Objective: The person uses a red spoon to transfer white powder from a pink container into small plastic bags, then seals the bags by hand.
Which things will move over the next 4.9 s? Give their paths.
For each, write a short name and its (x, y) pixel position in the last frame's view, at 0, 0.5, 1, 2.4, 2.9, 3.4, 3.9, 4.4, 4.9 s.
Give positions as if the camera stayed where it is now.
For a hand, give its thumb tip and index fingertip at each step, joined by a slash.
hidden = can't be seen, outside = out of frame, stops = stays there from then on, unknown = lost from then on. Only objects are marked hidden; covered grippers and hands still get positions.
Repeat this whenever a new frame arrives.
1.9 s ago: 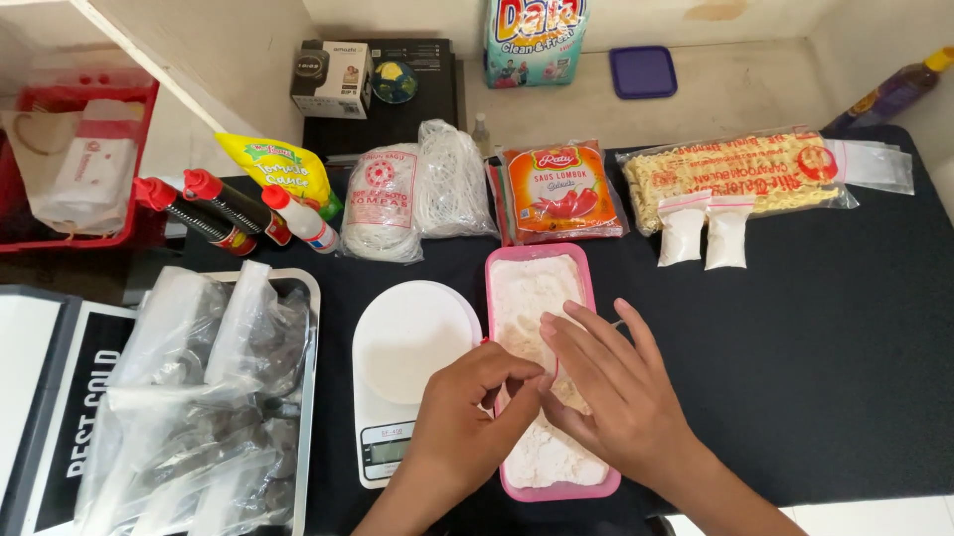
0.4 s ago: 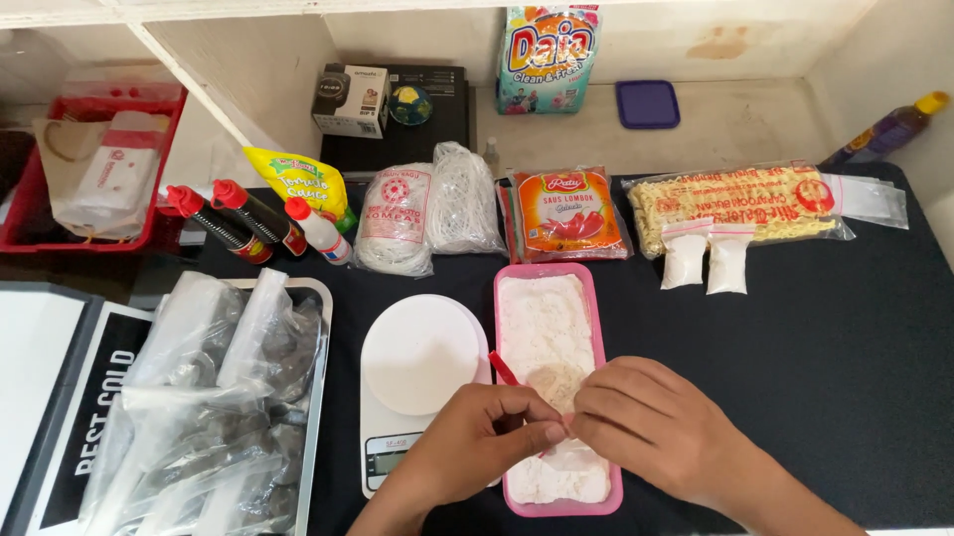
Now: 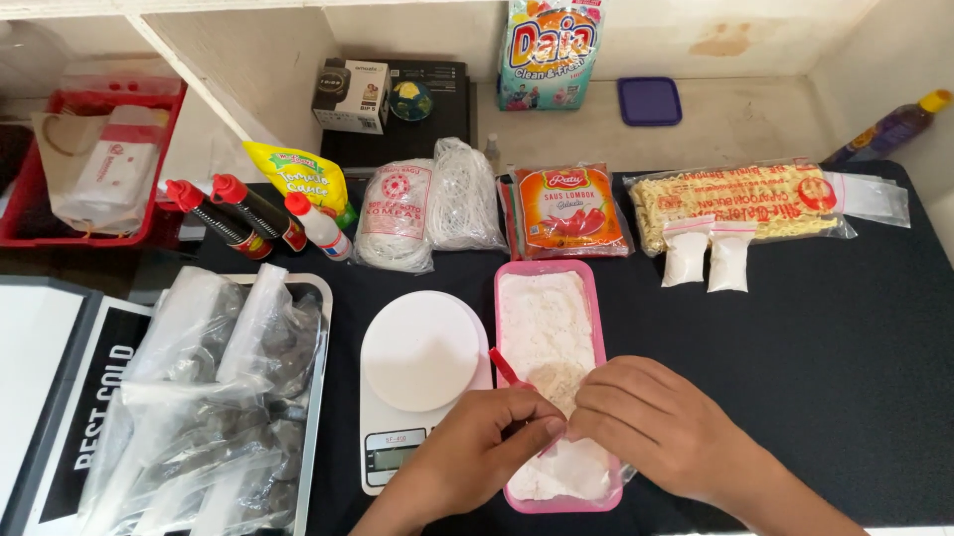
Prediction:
small clear zip bag: (574, 454) (573, 473) (589, 492) (572, 518) (570, 482) (567, 483) (569, 454) (563, 429) (573, 415)
left hand: (562, 422)/(562, 447) (567, 455)/(566, 462) (569, 468)/(570, 472) (573, 492)/(567, 497) (570, 473)/(562, 484) (561, 484)/(556, 459) (550, 451)/(544, 463) (541, 410)/(532, 434) (543, 423)/(550, 410)
right hand: (573, 432)/(574, 421) (571, 436)/(570, 427) (568, 454)/(575, 449) (574, 481)/(584, 489) (576, 467)/(576, 451) (572, 459)/(571, 461) (573, 460)/(566, 455) (524, 453)/(546, 371) (540, 432)/(556, 363)

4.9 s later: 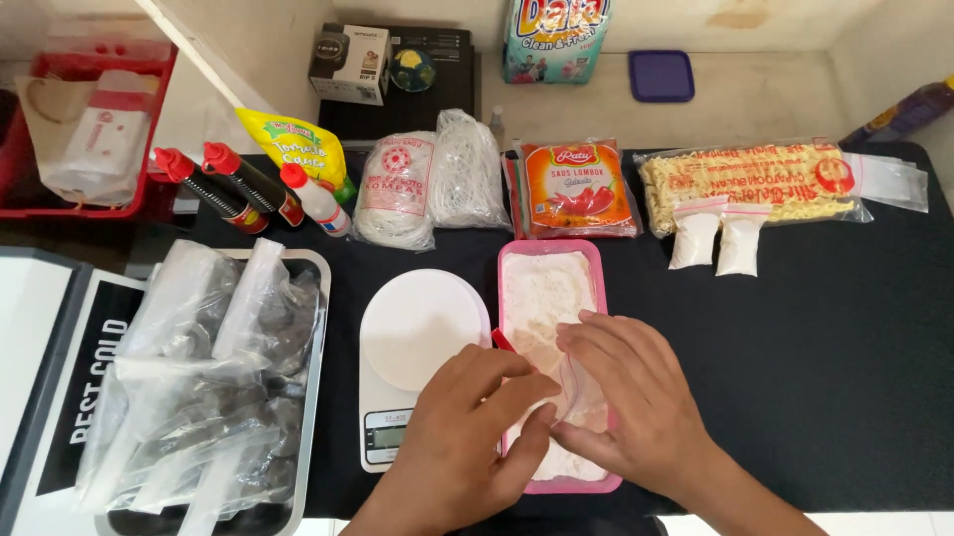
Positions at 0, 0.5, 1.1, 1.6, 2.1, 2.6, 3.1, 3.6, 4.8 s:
red plastic spoon: (502, 342) (502, 342) (502, 342) (502, 342) (502, 342) (502, 342) (502, 342) (516, 363) (525, 346)
small clear zip bag: (578, 399) (572, 413) (589, 430) (593, 432) (597, 429) (590, 409) (634, 361) (621, 312) (609, 340)
left hand: (547, 408)/(556, 394) (526, 400)/(550, 413) (530, 427)/(568, 438) (538, 430)/(563, 445) (568, 442)/(578, 446) (573, 415)/(586, 415) (527, 378)/(525, 346) (507, 345)/(501, 339) (511, 333)/(514, 322)
right hand: (543, 416)/(561, 346) (538, 445)/(545, 368) (570, 485)/(532, 395) (584, 472)/(529, 395) (578, 469)/(540, 391) (569, 442)/(550, 376) (641, 396)/(599, 324) (631, 340)/(596, 285) (604, 382)/(580, 303)

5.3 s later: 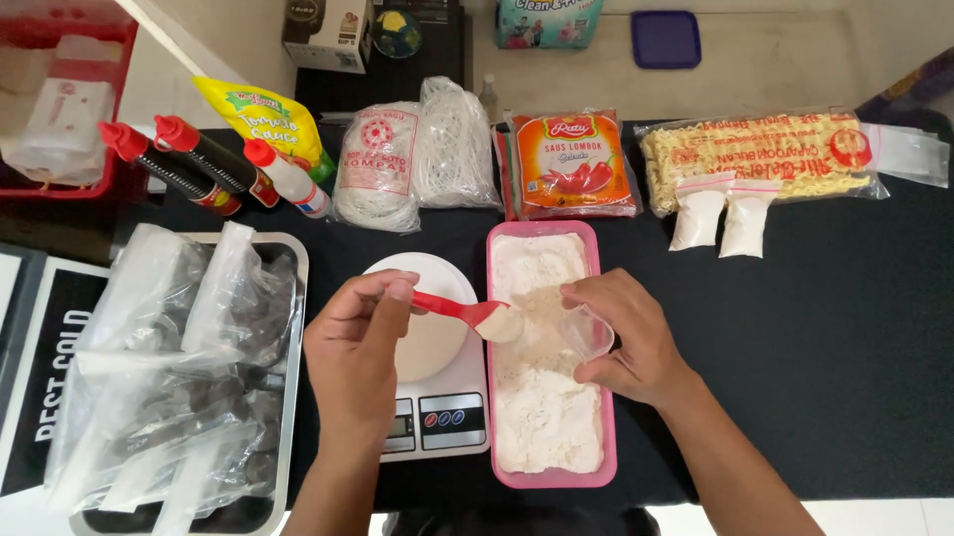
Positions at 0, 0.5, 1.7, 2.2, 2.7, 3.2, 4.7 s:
red plastic spoon: (458, 310) (521, 313) (569, 336) (493, 274) (522, 316) (504, 303) (595, 320)
small clear zip bag: (587, 331) (572, 334) (577, 339) (604, 301) (598, 312) (585, 328) (591, 329)
left hand: (401, 285)/(414, 281) (484, 286)/(492, 285) (531, 364)/(541, 342) (468, 261)/(476, 237) (520, 302)/(529, 290) (481, 280)/(487, 275) (584, 341)/(605, 339)
right hand: (579, 377)/(565, 294) (554, 381)/(559, 294) (561, 373)/(559, 299) (591, 346)/(579, 265) (582, 354)/(572, 273) (568, 379)/(568, 289) (572, 369)/(561, 302)

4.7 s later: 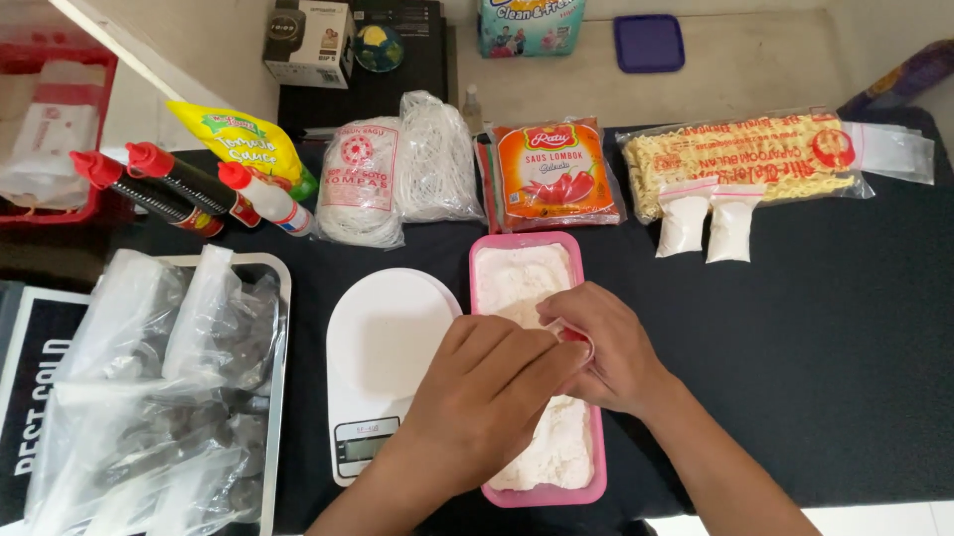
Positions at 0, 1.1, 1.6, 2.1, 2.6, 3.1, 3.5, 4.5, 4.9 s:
red plastic spoon: (569, 337) (493, 338) (487, 348) (465, 343) (495, 332) (574, 339) (578, 343) (579, 350) (490, 352)
small clear zip bag: (572, 342) (589, 329) (589, 336) (573, 343) (559, 345) (581, 350) (586, 353) (586, 357) (590, 343)
left hand: (561, 358)/(582, 355) (475, 347)/(483, 334) (472, 345)/(481, 340) (426, 325)/(438, 325) (441, 311)/(453, 308) (553, 379)/(563, 366) (566, 388)/(580, 364) (571, 383)/(589, 368) (420, 350)/(435, 342)
right hand: (554, 384)/(543, 315) (587, 370)/(560, 295) (580, 381)/(560, 302) (563, 391)/(553, 306) (539, 397)/(545, 308) (569, 398)/(555, 313) (569, 402)/(558, 323) (567, 401)/(556, 323) (577, 390)/(564, 310)

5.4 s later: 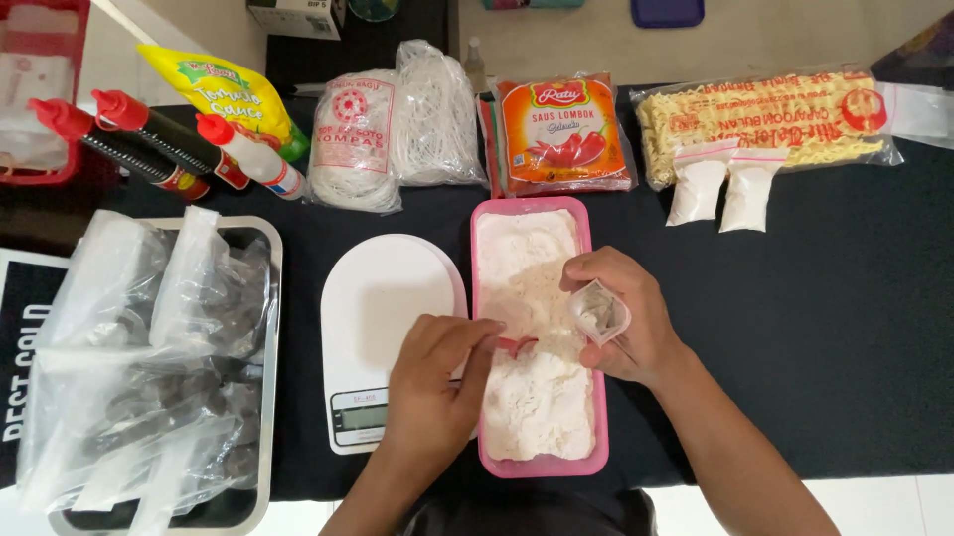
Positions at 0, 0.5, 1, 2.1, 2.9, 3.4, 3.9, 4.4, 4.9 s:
red plastic spoon: (508, 344) (491, 338) (467, 311) (578, 312) (547, 330) (501, 328) (500, 328) (459, 313) (524, 310)
small clear zip bag: (598, 313) (593, 316) (571, 320) (586, 323) (587, 315) (595, 315) (597, 319) (584, 317) (575, 318)
left hand: (489, 341)/(499, 327) (468, 328)/(472, 317) (397, 293)/(412, 287) (563, 343)/(583, 336) (487, 343)/(500, 326) (477, 331)/(488, 320) (483, 329)/(489, 318) (410, 305)/(419, 296) (485, 302)/(490, 293)
right hand: (587, 360)/(570, 275) (583, 365)/(570, 278) (551, 371)/(556, 283) (555, 347)/(562, 289) (575, 361)/(566, 277) (582, 362)/(567, 278) (585, 372)/(567, 281) (571, 368)/(561, 284) (557, 368)/(556, 279)

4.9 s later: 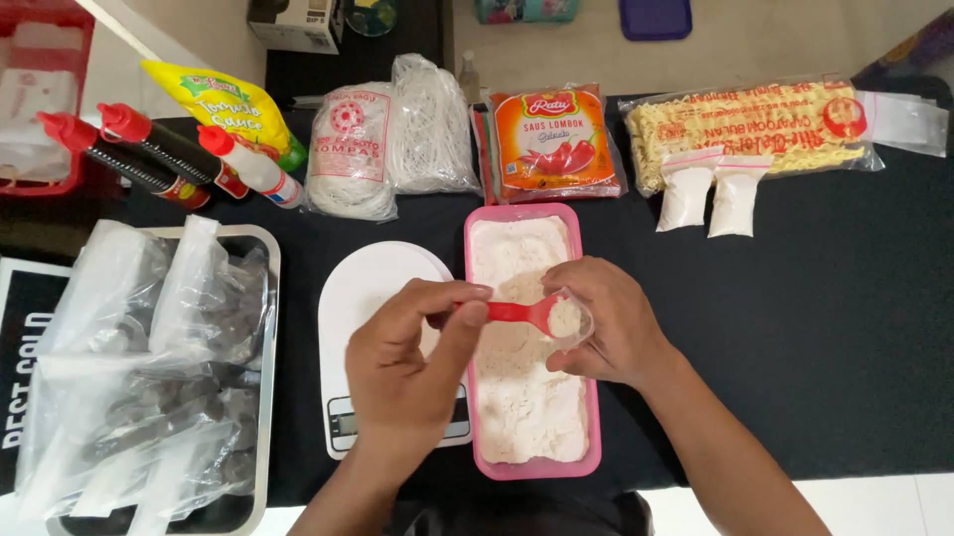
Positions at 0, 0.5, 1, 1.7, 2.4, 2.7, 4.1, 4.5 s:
red plastic spoon: (516, 311) (571, 309) (573, 316) (553, 330) (482, 350) (481, 345) (515, 313) (561, 314)
left hand: (478, 304)/(483, 294) (566, 345)/(575, 333) (570, 352)/(580, 341) (509, 356)/(515, 342) (463, 351)/(475, 340) (454, 342)/(466, 328) (476, 299)/(490, 291) (527, 341)/(545, 325)

